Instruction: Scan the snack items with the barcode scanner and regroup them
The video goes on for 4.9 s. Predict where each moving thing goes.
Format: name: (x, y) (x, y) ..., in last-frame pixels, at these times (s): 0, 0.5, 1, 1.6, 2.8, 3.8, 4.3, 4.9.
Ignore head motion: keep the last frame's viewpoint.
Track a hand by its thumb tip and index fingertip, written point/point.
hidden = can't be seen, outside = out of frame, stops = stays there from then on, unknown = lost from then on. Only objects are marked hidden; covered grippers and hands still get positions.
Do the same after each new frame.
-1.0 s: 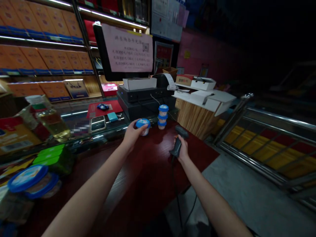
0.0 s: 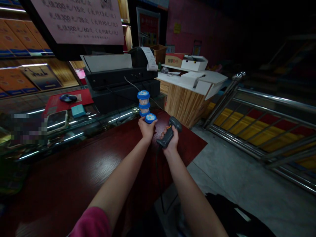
dark handheld barcode scanner: (170, 132) (157, 137) (59, 179) (59, 184) (75, 173) (154, 143) (169, 135) (166, 136)
round snack cup with blue lid: outside outside outside outside (53, 168) (125, 137) (151, 111) (149, 114)
left hand: (155, 121)/(146, 117) (133, 137)/(123, 131) outside outside (39, 171)/(35, 163) (127, 138)/(124, 131) (152, 115)/(151, 110) (142, 130)/(138, 118)
right hand: (173, 124)/(168, 128) (156, 130)/(152, 135) (53, 169)/(51, 180) (46, 177)/(47, 188) (64, 169)/(68, 177) (151, 135)/(149, 140) (168, 126)/(164, 131) (167, 129)/(163, 134)

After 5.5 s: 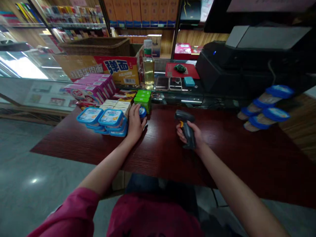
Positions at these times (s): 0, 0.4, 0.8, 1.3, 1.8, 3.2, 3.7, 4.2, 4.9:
dark handheld barcode scanner: (186, 128) (173, 124) (168, 129) (172, 128) (250, 147) (255, 149) (184, 121) (184, 123) (183, 126)
round snack cup with blue lid: (142, 113) (145, 116) (148, 116) (149, 117) (189, 120) (289, 106) stops
small green snack box: (142, 103) (142, 103) (142, 103) (142, 103) (142, 103) (142, 103) (143, 102) (153, 109) (156, 107)
left hand: (144, 118)/(140, 105) (144, 117)/(144, 110) (147, 116)/(147, 111) (148, 118)/(148, 111) (188, 122)/(189, 113) (189, 120)/(198, 112) (148, 109)/(141, 96) (152, 111)/(148, 105) (153, 108)/(152, 107)
right hand: (186, 120)/(180, 127) (171, 117)/(165, 123) (164, 123)/(161, 130) (169, 121)/(165, 128) (252, 138)/(240, 141) (258, 141)/(245, 141) (183, 114)/(178, 119) (183, 116)/(177, 121) (182, 119)/(175, 125)

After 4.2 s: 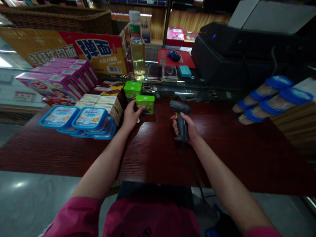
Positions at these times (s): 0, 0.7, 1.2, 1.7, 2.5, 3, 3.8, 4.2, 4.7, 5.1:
dark handheld barcode scanner: (181, 120) (181, 124) (186, 122) (257, 145) (259, 144) (256, 146) (183, 120) (184, 120) (185, 122) (188, 121)
small green snack box: (145, 105) (149, 102) (152, 106) (206, 121) (231, 99) stops
small green snack box: (132, 92) (132, 92) (132, 92) (132, 92) (132, 92) (132, 92) (143, 98) (149, 98) (154, 103) (155, 103)
left hand: (144, 106)/(139, 100) (145, 104)/(143, 102) (151, 107)/(147, 105) (203, 123)/(198, 116) (225, 102)/(221, 98) (188, 115)/(191, 109) (143, 102)/(137, 89) (149, 104)/(147, 100) (154, 107)/(150, 103) (155, 108)/(151, 103)
right hand: (180, 112)/(173, 118) (180, 117)/(172, 123) (186, 114)/(177, 120) (261, 137)/(242, 138) (265, 136)/(246, 137) (256, 137)/(242, 138) (183, 113)/(176, 119) (184, 113)/(176, 119) (185, 114)/(178, 121) (187, 113)/(180, 119)

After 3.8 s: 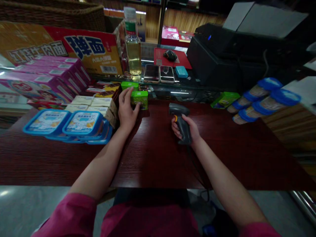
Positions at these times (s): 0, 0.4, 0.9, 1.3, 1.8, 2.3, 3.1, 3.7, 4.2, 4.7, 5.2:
dark handheld barcode scanner: (181, 122) (182, 122) (184, 124) (186, 123) (241, 139) (244, 140) (222, 133) (181, 120) (182, 119) (185, 121) (185, 122)
small green snack box: (140, 99) (147, 99) (151, 104) (152, 104) (205, 120) (227, 103) stops
small green snack box: (129, 86) (129, 86) (129, 86) (129, 86) (129, 86) (129, 86) (129, 86) (144, 93) (152, 95) (153, 97) (156, 99)
left hand: (140, 104)/(133, 89) (147, 105)/(144, 101) (151, 109)/(148, 104) (153, 110)/(148, 104) (200, 122)/(196, 116) (223, 109)/(217, 104) (155, 109)/(151, 101) (142, 101)/(132, 92) (151, 105)/(147, 97) (150, 105)/(148, 98) (152, 106)/(150, 100)
right hand: (181, 115)/(174, 121) (182, 114)/(175, 121) (183, 115)/(177, 122) (185, 115)/(178, 121) (242, 131)/(230, 134) (248, 131)/(233, 133) (224, 126)/(215, 130) (182, 112)/(176, 118) (182, 112)/(176, 118) (186, 114)/(179, 120) (186, 113)/(180, 120)

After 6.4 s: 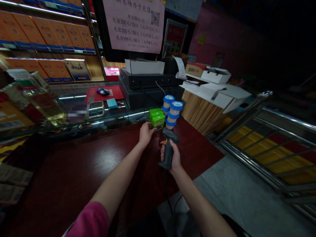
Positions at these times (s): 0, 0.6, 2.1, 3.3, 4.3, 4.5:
dark handheld barcode scanner: (169, 147) (164, 151) (106, 172) (114, 169) (173, 152) (187, 150)
rectangular snack tub with blue lid: outside outside (44, 184) (82, 158) (139, 160) (164, 147)
left hand: (156, 129)/(153, 125) (147, 141)/(143, 135) (20, 215)/(27, 194) (60, 161)/(83, 151) (135, 171)/(143, 155) (160, 155)/(169, 147)
right hand: (169, 139)/(163, 143) (162, 145)/(158, 149) (103, 164)/(98, 172) (112, 159)/(109, 169) (171, 143)/(167, 148) (188, 142)/(183, 146)

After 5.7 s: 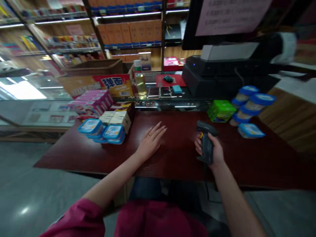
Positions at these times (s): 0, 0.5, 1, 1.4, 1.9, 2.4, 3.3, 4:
dark handheld barcode scanner: (206, 140) (156, 140) (167, 142) (172, 140) (173, 140) (236, 149) (287, 161) (176, 137)
rectangular snack tub with blue lid: (113, 132) (114, 132) (136, 125) (149, 126) (150, 127) (204, 128) (274, 126) (252, 128)
left hand: (160, 141)/(166, 130) (119, 140)/(116, 133) (128, 128)/(129, 123) (144, 125)/(144, 122) (146, 126)/(146, 123) (196, 130)/(197, 126) (256, 132)/(264, 128) (140, 140)/(140, 130)
right hand: (207, 134)/(201, 137) (154, 132)/(151, 138) (165, 134)/(162, 140) (170, 132)/(166, 139) (171, 132)/(167, 138) (238, 141)/(228, 143) (301, 154)/(279, 153) (174, 130)/(170, 135)

